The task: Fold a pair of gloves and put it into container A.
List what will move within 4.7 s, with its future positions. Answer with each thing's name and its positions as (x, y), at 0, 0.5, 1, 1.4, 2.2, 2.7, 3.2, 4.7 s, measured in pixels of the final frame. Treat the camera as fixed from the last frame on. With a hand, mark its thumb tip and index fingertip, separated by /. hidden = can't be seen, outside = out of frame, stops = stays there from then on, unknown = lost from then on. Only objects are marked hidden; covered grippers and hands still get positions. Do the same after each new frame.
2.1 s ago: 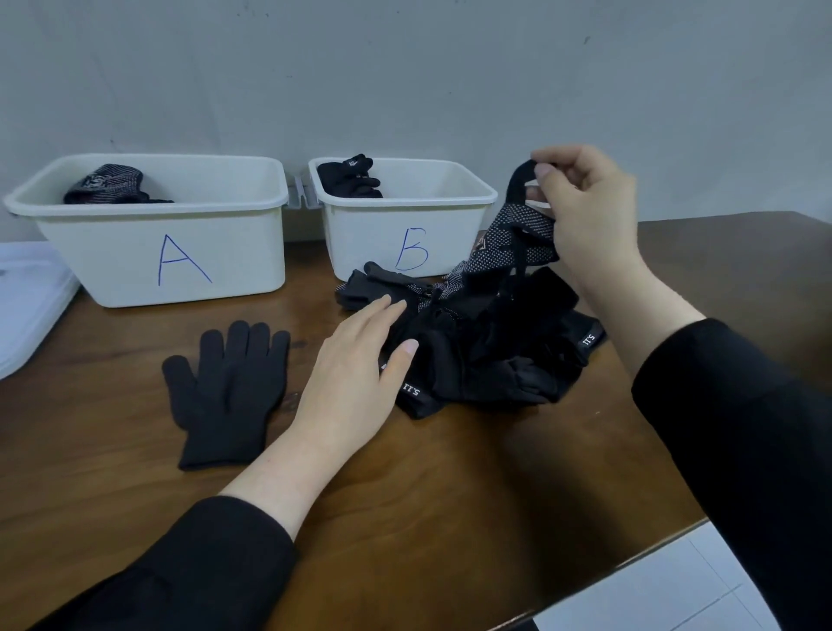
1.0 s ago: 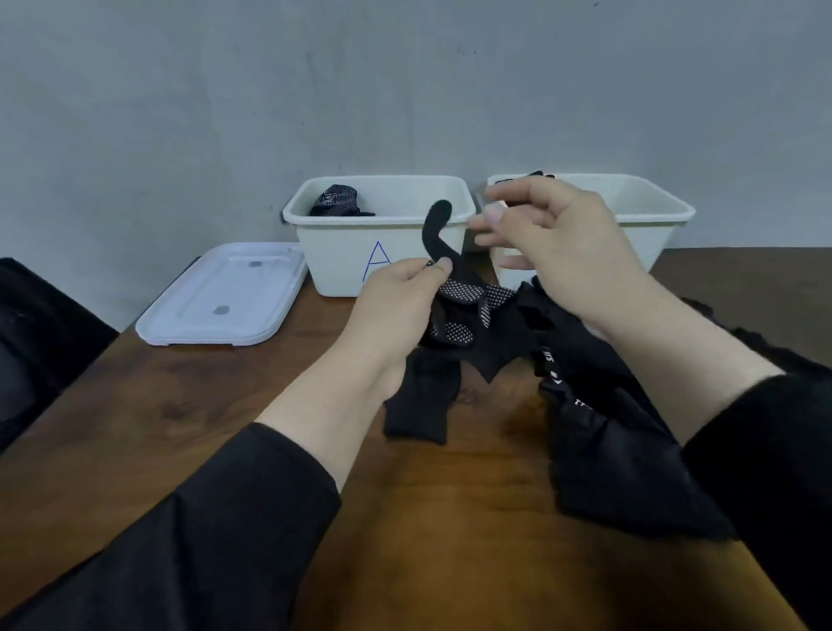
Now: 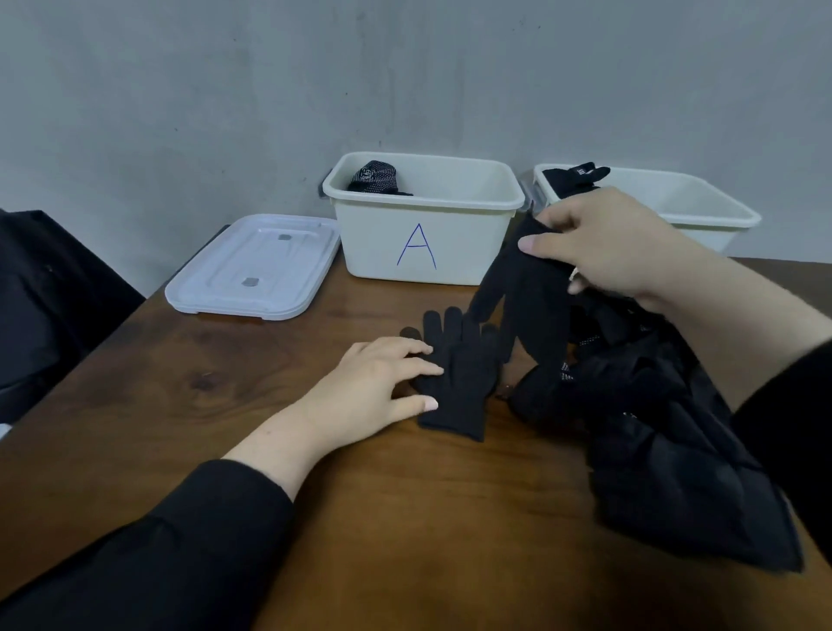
black knit glove with white grip dots: (530, 293) (482, 271) (442, 350) (450, 357) (452, 361) (445, 372) (443, 363) (435, 351)
black knit glove with white grip dots: (458, 371) (458, 371) (458, 371) (458, 371) (455, 414) (445, 389) (443, 364) (435, 356)
left hand: (434, 396)/(442, 367) (399, 344)/(399, 328) (390, 346)/(392, 334) (407, 359)/(405, 333) (444, 422)/(449, 405) (426, 390)/(412, 398) (424, 330)/(419, 307) (418, 338)/(425, 333)
right hand: (520, 240)/(530, 253) (480, 214)/(505, 229) (442, 397)/(442, 382) (432, 410)/(442, 398) (470, 421)/(468, 413) (467, 403)/(459, 397) (454, 338)/(470, 351) (457, 337)/(449, 343)

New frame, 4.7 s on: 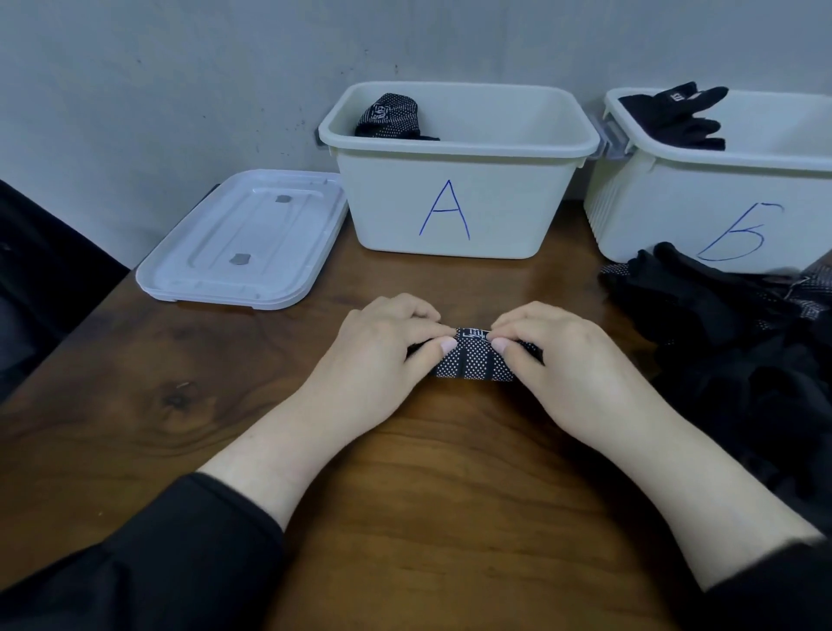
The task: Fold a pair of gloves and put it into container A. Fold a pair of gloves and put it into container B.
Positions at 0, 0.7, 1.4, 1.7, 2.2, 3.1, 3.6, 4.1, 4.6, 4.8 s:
black knit glove with white grip dots: (471, 356) (466, 354) (438, 316) (509, 191) (515, 92) hidden hidden hidden hidden hidden
black knit glove with white grip dots: (471, 362) (462, 358) (430, 318) (500, 181) (507, 87) hidden hidden hidden hidden hidden
black fingerless glove: hidden hidden hidden hidden hidden (602, 390) (684, 446) (613, 418) (574, 429) (533, 428)
black fingerless glove: hidden hidden hidden hidden hidden hidden (722, 557) (722, 557) (682, 503) (602, 442)
left hand: (449, 340)/(457, 330) (451, 360)/(442, 298) (407, 290)/(427, 285) (367, 229)/(354, 192) (402, 132)/(388, 121) (497, 185)/(496, 175) (670, 431)/(660, 360) (525, 356)/(526, 337) (494, 439)/(494, 394) (499, 449)/(470, 394)
right hand: (500, 339)/(489, 345) (474, 356)/(464, 342) (440, 312)/(435, 307) (517, 188)/(512, 210) (526, 85)/(537, 91) (536, 64)/(529, 84) (712, 499)/(701, 431) (729, 470)/(714, 434) (708, 590)/(685, 543) (612, 494)/(610, 461)

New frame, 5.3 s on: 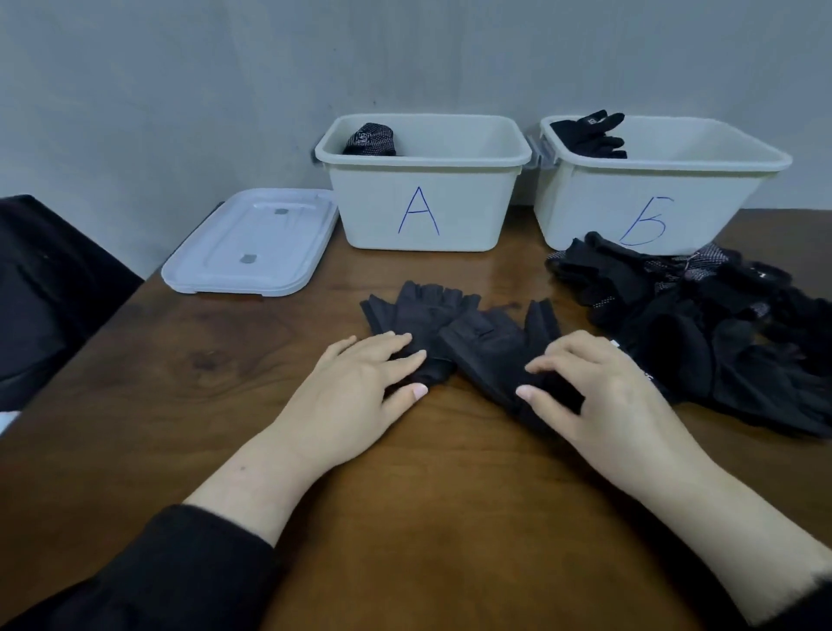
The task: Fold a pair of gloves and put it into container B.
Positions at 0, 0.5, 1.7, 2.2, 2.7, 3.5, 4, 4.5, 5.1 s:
black fingerless glove: (419, 325) (419, 325) (419, 325) (419, 325) (368, 339) (414, 346) (430, 335) (427, 339) (429, 304)
black fingerless glove: (501, 358) (502, 361) (430, 321) (422, 320) (424, 333) (435, 334) (436, 340) (431, 347) (430, 309)
left hand: (423, 380)/(426, 345) (444, 389)/(443, 346) (370, 329)/(381, 309) (397, 335)/(389, 285) (352, 334)/(372, 326) (397, 363)/(386, 364) (419, 332)/(406, 306) (405, 315)/(420, 314) (441, 296)/(450, 298)
right hand: (523, 389)/(529, 368) (542, 368)/(545, 354) (442, 327)/(430, 307) (437, 321)/(422, 299) (414, 389)/(404, 339) (429, 389)/(420, 335) (458, 346)/(470, 316) (439, 367)/(434, 315) (443, 348)/(444, 305)

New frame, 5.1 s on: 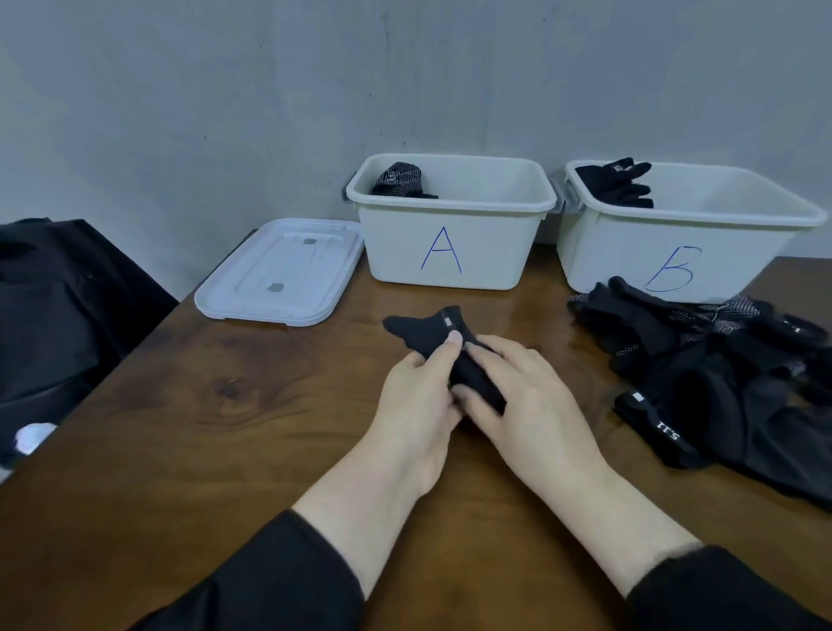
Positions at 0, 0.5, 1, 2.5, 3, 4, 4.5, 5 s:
black fingerless glove: (449, 349) (552, 348) (777, 228) (669, 198) hidden hidden hidden hidden
black fingerless glove: (449, 349) (546, 350) (774, 232) (669, 198) hidden hidden hidden hidden
black fingerless 5.11 glove: (673, 410) (673, 410) (673, 410) (673, 410) (673, 410) (585, 366) (502, 359) (435, 337)
black fingerless 5.11 glove: hidden hidden hidden hidden hidden (632, 415) (645, 448) (521, 426)
left hand: (461, 340)/(470, 342) (565, 319)/(568, 315) (597, 236)/(596, 221) (623, 233)/(608, 208) (661, 323)/(655, 316) (562, 346)/(563, 330) (495, 367)/(506, 380) (410, 320)/(428, 329)
right hand: (461, 392)/(464, 347) (572, 337)/(572, 302) (798, 215)/(791, 199) (687, 166)/(704, 175) (700, 376)/(691, 358) (592, 398)/(591, 381) (501, 388)/(510, 374) (511, 434)/(515, 386)

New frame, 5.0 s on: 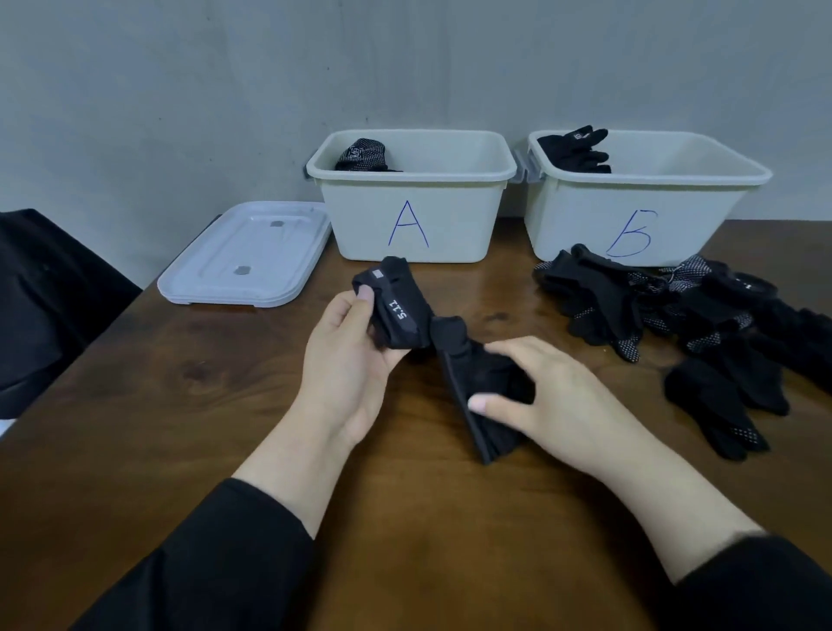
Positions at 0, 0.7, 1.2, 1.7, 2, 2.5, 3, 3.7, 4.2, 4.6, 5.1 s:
black fingerless 5.11 glove: (397, 306) (389, 274) (408, 338) (415, 342) (423, 345) (407, 391) (412, 399) (436, 384) (437, 364) (438, 372) (456, 330)
black fingerless 5.11 glove: (484, 388) (504, 387) (515, 378) (501, 282) (468, 254) (417, 335) (424, 341) (435, 347) (437, 358) (438, 368) (456, 330)
left hand: (371, 291)/(389, 299) (377, 298)/(391, 297) (412, 383)/(412, 362) (393, 352)/(403, 355) (402, 363)/(411, 364) (396, 386)/(391, 383) (403, 393)/(406, 361) (434, 407)/(428, 378) (415, 351)/(418, 331) (412, 348)/(428, 329) (384, 308)/(402, 346)
right hand: (473, 395)/(479, 351) (497, 354)/(496, 329) (503, 341)/(518, 332) (538, 246)/(525, 247) (492, 215)/(484, 212) (434, 375)/(427, 347) (421, 396)/(425, 375) (462, 372)/(452, 368) (462, 360)/(488, 382) (463, 367)/(452, 341) (482, 349)/(479, 347)

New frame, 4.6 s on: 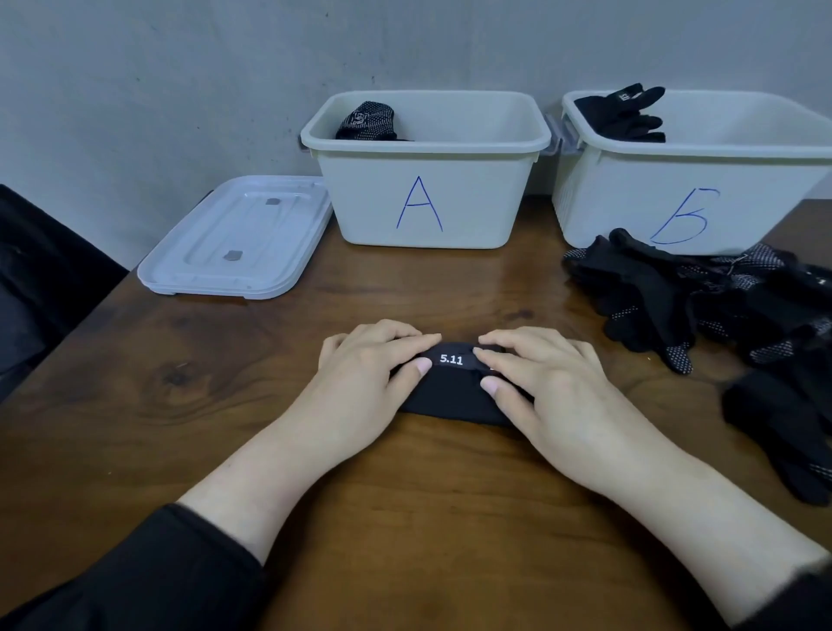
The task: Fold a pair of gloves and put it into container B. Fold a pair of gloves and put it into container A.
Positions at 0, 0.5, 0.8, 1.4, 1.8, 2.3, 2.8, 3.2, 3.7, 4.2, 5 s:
black fingerless 5.11 glove: (452, 383) (475, 334) (478, 315) (615, 285) outside (672, 151) (648, 166) (702, 143) stops
black fingerless 5.11 glove: (452, 377) (475, 334) (478, 315) (615, 285) outside (672, 151) (648, 166) (702, 143) stops
black knit glove with white grip dots: (780, 432) (780, 432) (780, 432) (780, 432) (780, 432) (780, 432) (780, 432) (780, 432) (780, 432) (758, 423) (695, 391)
left hand: (422, 355)/(441, 331) (389, 311)/(411, 354) (492, 288)/(506, 298) (645, 226)/(636, 243) (641, 177)/(614, 148) (631, 172)/(613, 151) (634, 166)/(618, 141) (671, 178)/(667, 181) (667, 311)/(658, 323) (744, 393)/(722, 377) (723, 320)/(736, 337)
right hand: (482, 381)/(470, 346) (507, 361)/(502, 355) (482, 376)/(493, 315) (649, 280)/(635, 262) outside (691, 143)/(703, 149) (692, 172)/(671, 182) outside/(785, 46) (692, 333)/(676, 306) (791, 425)/(776, 393) (821, 406)/(788, 359)

